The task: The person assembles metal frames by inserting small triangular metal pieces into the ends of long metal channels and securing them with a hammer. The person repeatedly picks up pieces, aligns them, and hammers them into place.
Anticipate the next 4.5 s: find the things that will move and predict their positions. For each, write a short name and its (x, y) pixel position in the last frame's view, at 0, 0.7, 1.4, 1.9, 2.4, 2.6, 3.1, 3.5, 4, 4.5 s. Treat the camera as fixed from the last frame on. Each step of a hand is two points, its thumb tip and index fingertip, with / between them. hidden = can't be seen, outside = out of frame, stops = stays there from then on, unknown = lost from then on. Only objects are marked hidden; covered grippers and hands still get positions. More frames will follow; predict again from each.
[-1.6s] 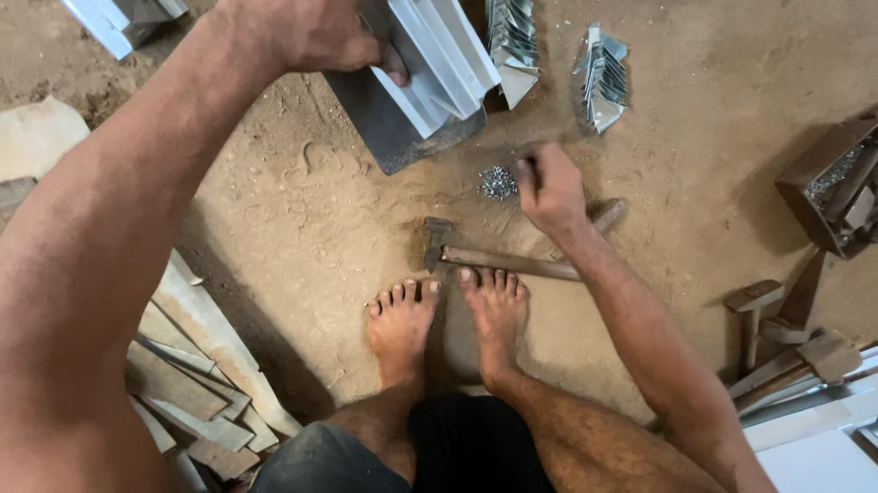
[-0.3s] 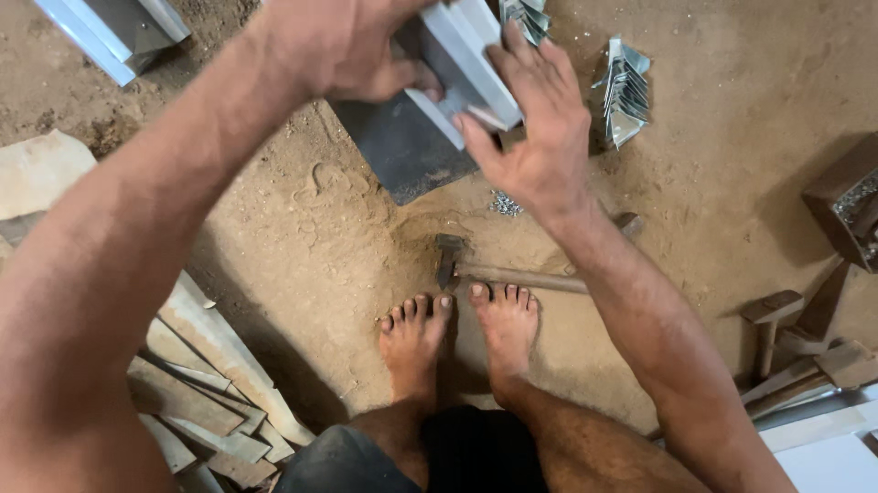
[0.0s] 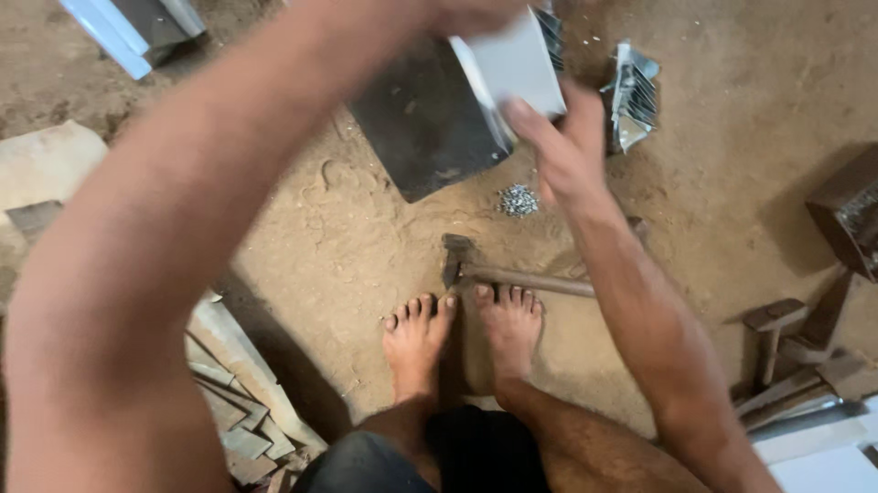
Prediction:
long folded metal channel: (510, 66) (452, 87) (479, 120) (475, 109) (480, 113) (483, 116) (473, 102) (478, 115) (472, 108) (469, 96)
hammer with light handle and long tapered head: (637, 276) (637, 276) (644, 302) (633, 297) (588, 238) (634, 294) (626, 269) (606, 265) (628, 265) (666, 232)
left hand: (573, 23)/(532, 20) (488, 175)/(483, 66) (495, 176)/(506, 80) (493, 175)/(502, 77) (490, 178)/(505, 76) (485, 180)/(510, 78) (485, 175)/(506, 77) (485, 176)/(505, 78) (478, 174)/(503, 73) (477, 177)/(495, 81)
right hand: (508, 106)/(509, 87) (491, 155)/(492, 127) (640, 343)/(662, 323) (608, 300)/(620, 262) (614, 293)/(626, 281) (613, 290)/(624, 281) (613, 297)/(624, 285) (601, 294)/(615, 285) (612, 305)/(636, 291) (628, 311)/(646, 296)

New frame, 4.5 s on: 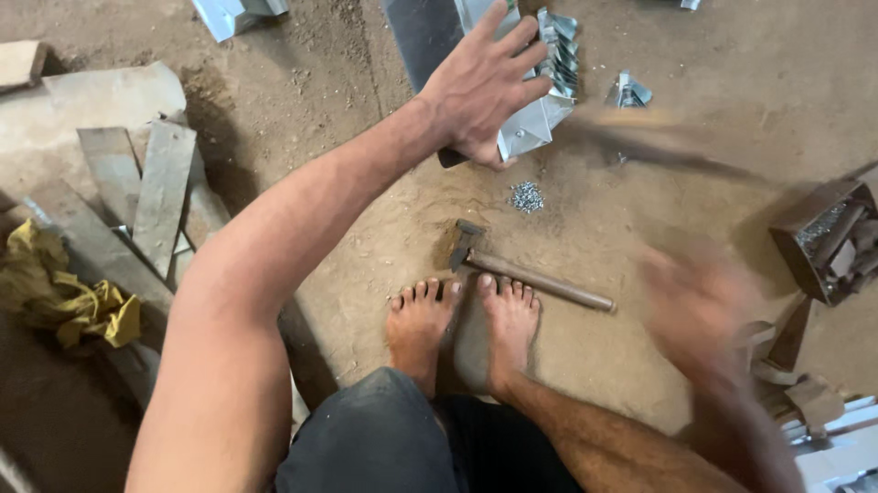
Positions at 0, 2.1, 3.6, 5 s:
long folded metal channel: (508, 85) (452, 70) (242, 29) (242, 29)
long folded metal channel: hidden hidden (457, 5) (448, 55)
hammer with dark handle and stubby head: (527, 277) (515, 224) (534, 276) (534, 276)
hammer with light handle and long tapered head: (672, 192) (642, 271) stops
small triangular metal piece: hidden hidden (685, 256) (550, 205)
left hand: (503, 161)/(529, 77) (565, 50)/(490, 42) outside (489, 163)/(517, 161)
right hand: (638, 263)/(652, 258) (507, 239)/(521, 204) (672, 253)/(693, 234) (522, 235)/(565, 183)

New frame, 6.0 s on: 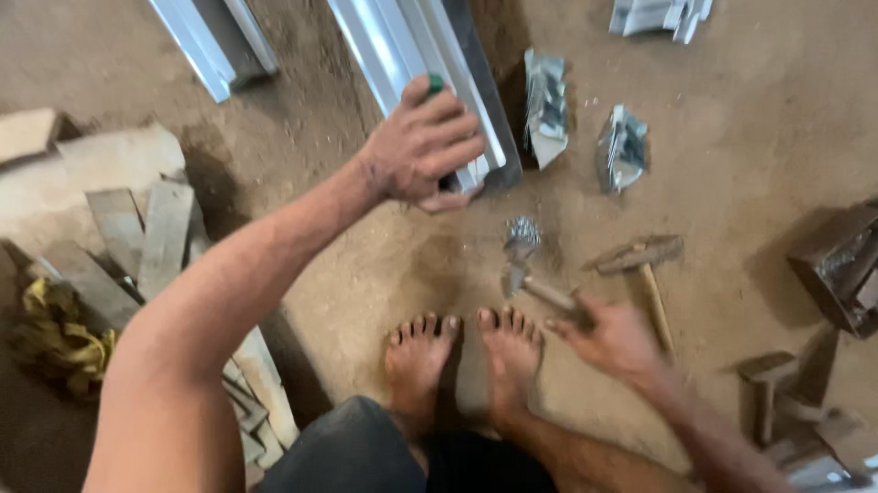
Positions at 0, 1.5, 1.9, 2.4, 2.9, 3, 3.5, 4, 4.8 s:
long folded metal channel: (405, 75) (406, 135) (409, 147) (404, 148) (365, 156) (365, 156) (393, 143) (397, 139) (389, 136)
hammer with dark handle and stubby head: (560, 300) (507, 317) stops
hammer with light handle and long tapered head: (652, 290) (652, 290) (652, 290) (652, 290) (652, 290) (652, 290) (646, 302) (535, 262) (534, 268)
small triangular metal piece: hidden (457, 238) (455, 229) (452, 226) (409, 237) (411, 237) (438, 219) stops
left hand: (479, 192)/(463, 148) (470, 251)/(433, 194) (471, 235)/(437, 157) (469, 236)/(432, 159) (435, 246)/(388, 165) (438, 242)/(392, 159) (456, 227)/(416, 147) stops
right hand: (557, 317)/(574, 298) (465, 230)/(465, 226) (529, 228)/(530, 214) (535, 227)/(529, 220) (459, 212)/(456, 200) (470, 210)/(466, 194) (639, 332)/(671, 322) (555, 307)/(567, 295) (555, 303)/(576, 296)

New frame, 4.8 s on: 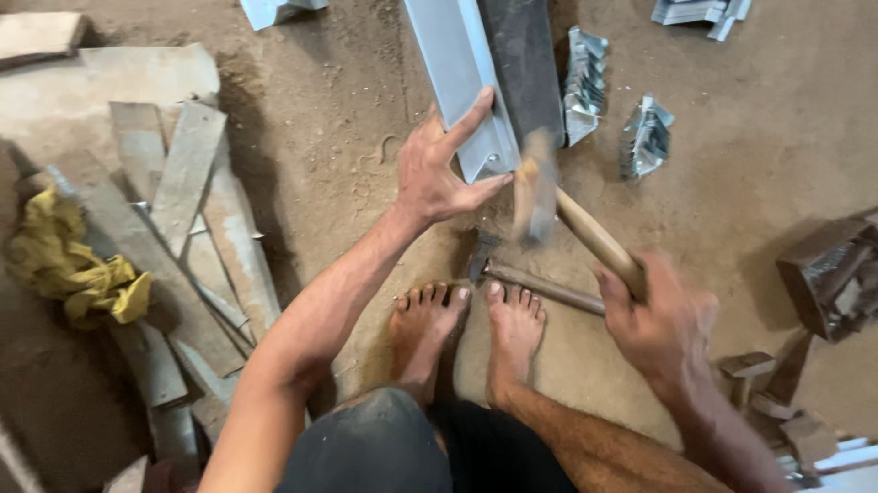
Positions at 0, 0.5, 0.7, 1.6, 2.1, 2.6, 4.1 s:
long folded metal channel: (461, 79) (458, 80) (464, 83) (512, 78) (519, 100) hidden (519, 84)
hammer with light handle and long tapered head: (587, 229) (556, 214) (599, 246) (618, 293) (639, 273) stops
small triangular metal piece: (491, 167) (487, 163) (493, 160) (510, 155) (520, 153) hidden hidden
left hand: (505, 178)/(490, 91) (501, 175)/(488, 90) (507, 174)/(489, 86) (511, 155)/(519, 90) (487, 116)/(521, 56) unknown
right hand: (600, 267)/(619, 264) (583, 267)/(596, 260) (586, 266)/(608, 261) (600, 282)/(605, 266) (564, 223)/(568, 216) (548, 175)/(553, 166) (533, 151)/(533, 137)

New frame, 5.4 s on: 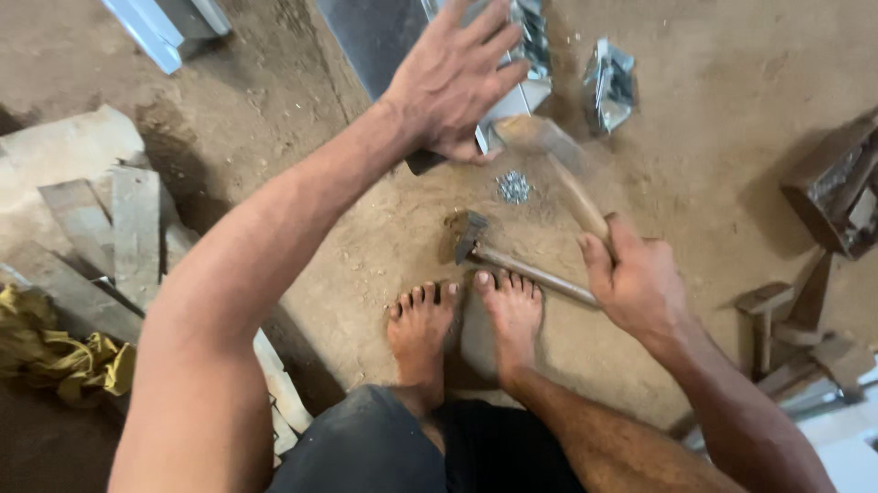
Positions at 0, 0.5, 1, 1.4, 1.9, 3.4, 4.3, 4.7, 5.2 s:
long folded metal channel: (480, 82) (481, 65) (474, 55) (468, 53) (481, 65) (412, 46) outside outside outside
hammer with dark handle and stubby head: (524, 271) (524, 271) (524, 271) (524, 271) (532, 278) (506, 240) (519, 260) stops
hammer with light handle and long tapered head: (576, 192) (616, 223) (574, 166) (579, 196) (675, 234) stops
left hand: (490, 149)/(511, 57) (489, 149)/(511, 60) (488, 147)/(510, 56) (484, 150)/(512, 59) (473, 83)/(504, 59) outside outside outside (420, 138)/(448, 60)
right hand: (595, 253)/(609, 244) (616, 261)/(633, 249) (602, 229)/(618, 223) (587, 236)/(605, 227) (504, 271)/(506, 255) (501, 253)/(498, 204) outside (624, 55)/(617, 22) (540, 218)/(543, 190)

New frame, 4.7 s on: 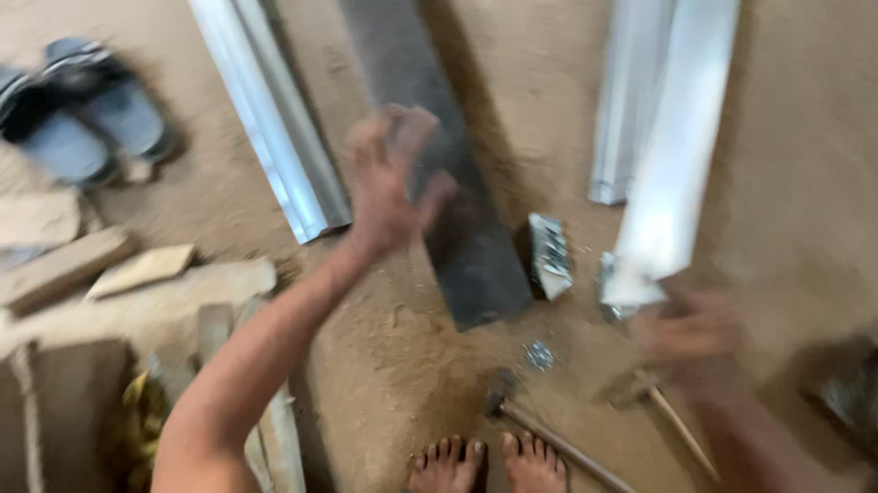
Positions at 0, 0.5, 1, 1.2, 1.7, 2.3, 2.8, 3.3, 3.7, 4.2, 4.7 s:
long folded metal channel: (679, 144) (435, 173) (442, 170) (452, 200) (450, 224) (454, 233) (456, 236) (460, 244) (459, 233) (461, 241) (457, 256)
hammer with dark handle and stubby head: (551, 438) (551, 438) (551, 438) (551, 438) (551, 438) (551, 438) (551, 438) (553, 447) (620, 410) (579, 374) (588, 416)
small triangular metal piece: hidden hidden (575, 334) (579, 392) (554, 360) (556, 357) hidden hidden hidden hidden hidden
left hand: (446, 184)/(427, 121) (464, 319)/(490, 271) (480, 338)/(516, 290) (484, 349)/(519, 304) (484, 356)/(529, 305) (507, 356)/(524, 316) (496, 377)/(521, 315) (508, 346)/(492, 300) (507, 328)/(491, 279) (504, 320)/(492, 282) (503, 344)/(492, 308)
right hand: (620, 282)/(611, 261) (557, 398)/(558, 374) (587, 349)/(598, 334) (583, 392)/(599, 377) (545, 385)/(563, 352) (532, 362)/(562, 337) (507, 410)/(578, 325) (526, 441)/(547, 423) (603, 415)/(620, 407) (570, 351)/(577, 348) (591, 386)/(578, 369)

